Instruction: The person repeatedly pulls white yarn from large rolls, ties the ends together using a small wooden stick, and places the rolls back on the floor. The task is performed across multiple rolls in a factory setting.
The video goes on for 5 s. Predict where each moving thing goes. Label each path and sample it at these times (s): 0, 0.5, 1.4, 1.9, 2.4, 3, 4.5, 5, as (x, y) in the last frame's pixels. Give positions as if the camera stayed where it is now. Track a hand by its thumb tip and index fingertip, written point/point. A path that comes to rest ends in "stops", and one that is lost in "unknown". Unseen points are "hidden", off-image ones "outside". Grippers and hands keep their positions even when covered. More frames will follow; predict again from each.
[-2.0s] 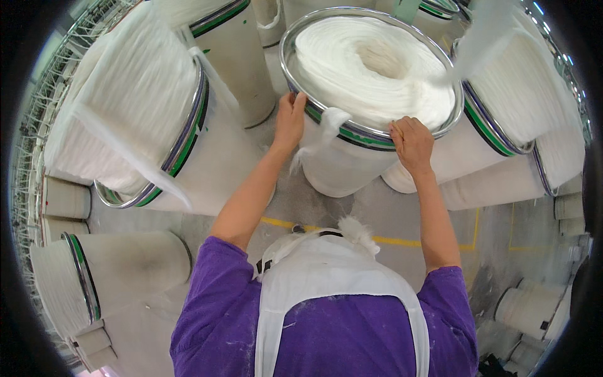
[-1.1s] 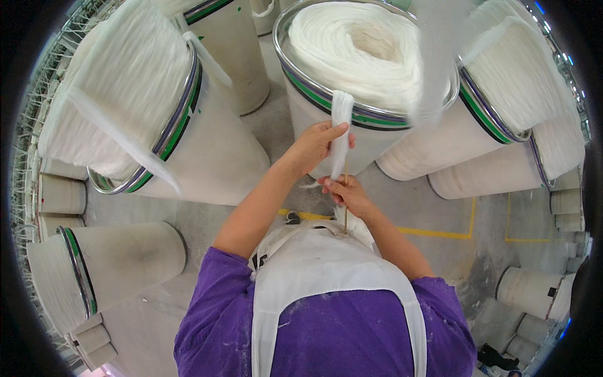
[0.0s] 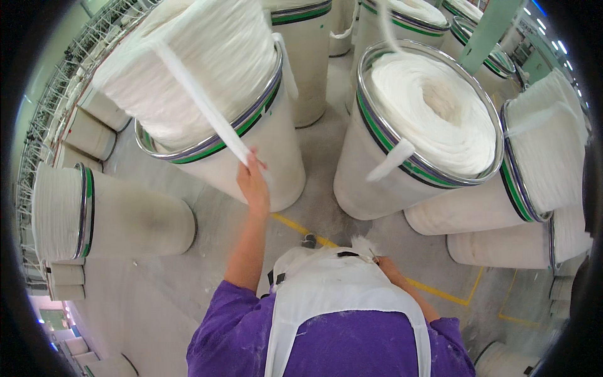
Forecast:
thin wooden stick: (376, 260) (383, 235) (401, 149) (403, 144) (398, 147) (393, 223) (373, 228) (359, 214)
can with tall yarn coil: (217, 104) (217, 104) (217, 104) (217, 104) (217, 104) (217, 104) (201, 98) (204, 88)
long white yarn strand: (212, 111) (247, 142) (261, 134) (267, 136) (259, 136) (223, 125) (144, 133) (144, 133)
left hand: (254, 157)/(256, 153) (317, 202)/(324, 203) (362, 149)/(363, 142) (366, 151)/(366, 149) (345, 139)/(350, 139) (266, 166)/(258, 161) (184, 127)/(180, 142) (249, 112)/(246, 106)
right hand: (371, 264)/(374, 266) (383, 215)/(378, 200) (386, 151)/(384, 158) (375, 161)/(385, 149) (375, 161)/(383, 166) (368, 219)/(380, 195) (368, 229)/(367, 221) (350, 214)/(352, 208)

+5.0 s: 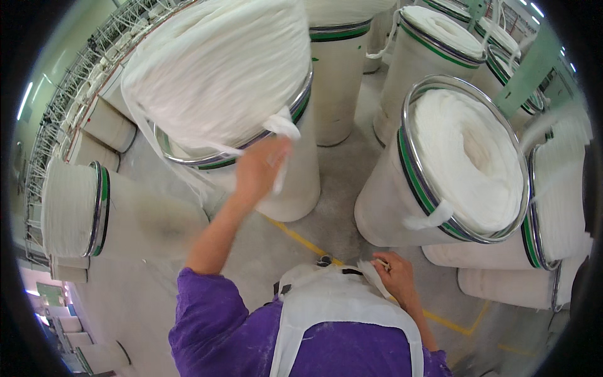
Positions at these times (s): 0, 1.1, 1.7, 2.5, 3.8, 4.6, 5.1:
thin wooden stick: (383, 264) (336, 152) (295, 91) (261, 47) (314, 87) (308, 83) (296, 74)
can with tall yarn coil: (236, 108) (236, 108) (228, 83) (211, 57) (234, 25) stops
long white yarn strand: (165, 160) (180, 169) (180, 75) (188, 29) stops
thick white yarn end: hidden hidden hidden (295, 34) (329, 72) (309, 58) (309, 51)
left hand: (284, 154)/(281, 145) (215, 227)/(218, 212) (234, 152)/(224, 159) (211, 96)/(202, 91) (226, 36)/(219, 34) (300, 63)/(309, 69) (298, 92)/(305, 94)
right hand: (375, 264)/(377, 257) (326, 148)/(324, 148) (312, 89)/(310, 89) (256, 45)/(259, 47) (306, 86)/(308, 84) (299, 83)/(298, 80) (282, 74)/(287, 73)

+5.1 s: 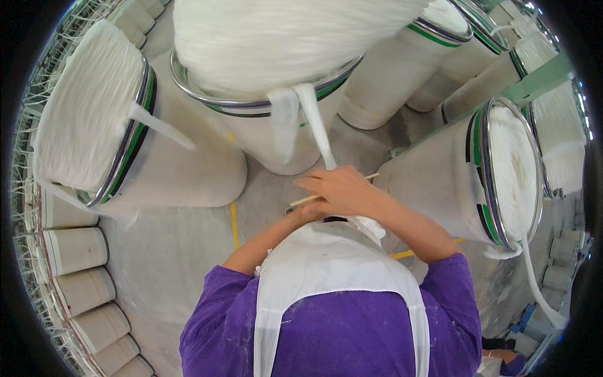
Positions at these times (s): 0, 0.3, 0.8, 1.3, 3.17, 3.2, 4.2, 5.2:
thin wooden stick: (334, 189) (348, 177) (373, 155) (353, 164) (333, 109) (331, 111) (330, 103) (340, 93)
thick white yarn end: (284, 123) (284, 128) (295, 141) (279, 141) (289, 128) (289, 128) (293, 126) (291, 113)
thick white yarn end: (318, 127) (330, 132) (332, 131) (324, 134) (331, 155) (331, 155) (328, 144) (320, 123)
left hand: (338, 202)/(340, 192) (293, 177)/(289, 165) (311, 184)/(315, 182) (294, 156)/(302, 144) (348, 190)/(354, 170) (349, 190)/(353, 170) (346, 176)/(357, 168) (345, 146)/(353, 150)
right hand: (315, 203)/(314, 191) (330, 190)/(338, 185) (352, 156)/(349, 166) (319, 178)/(326, 152) (308, 80)/(288, 99) (311, 88)/(292, 104) (337, 124)/(320, 107) (324, 112)/(316, 105)

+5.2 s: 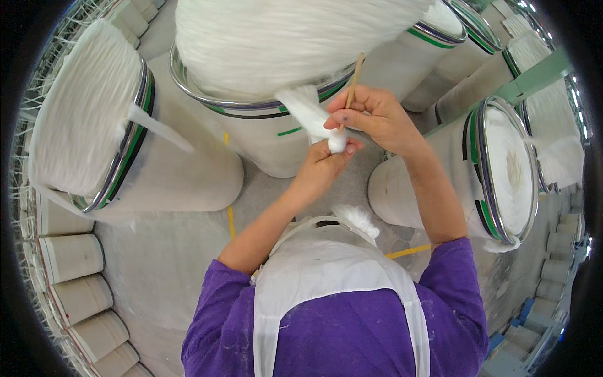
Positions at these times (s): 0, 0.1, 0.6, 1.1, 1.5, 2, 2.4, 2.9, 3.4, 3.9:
thin wooden stick: (351, 94) (348, 90) (331, 75) (355, 127) (363, 118) (401, 302) (402, 360) hidden hidden hidden
thick white yarn end: (303, 113) (301, 112) (298, 105) (270, 112) (229, 118) hidden hidden hidden hidden hidden
thick white yarn end: (325, 124) (322, 123) (312, 110) (303, 124) (329, 103) hidden hidden hidden hidden hidden
left hand: (352, 146)/(360, 150) (349, 141)/(356, 147) (338, 129)/(343, 130) (279, 115)/(302, 135) (207, 143)/(218, 139) (319, 188)/(322, 189) (405, 210)/(404, 211) (398, 264)/(396, 265) (363, 313)/(357, 306) (376, 292)/(375, 290)
right hand: (336, 113)/(327, 106) (334, 111)/(325, 103) (322, 91)/(322, 92) (348, 76)/(332, 83) (351, 112)/(340, 115) (431, 236)/(423, 232) (413, 361)/(409, 352) outside outside outside

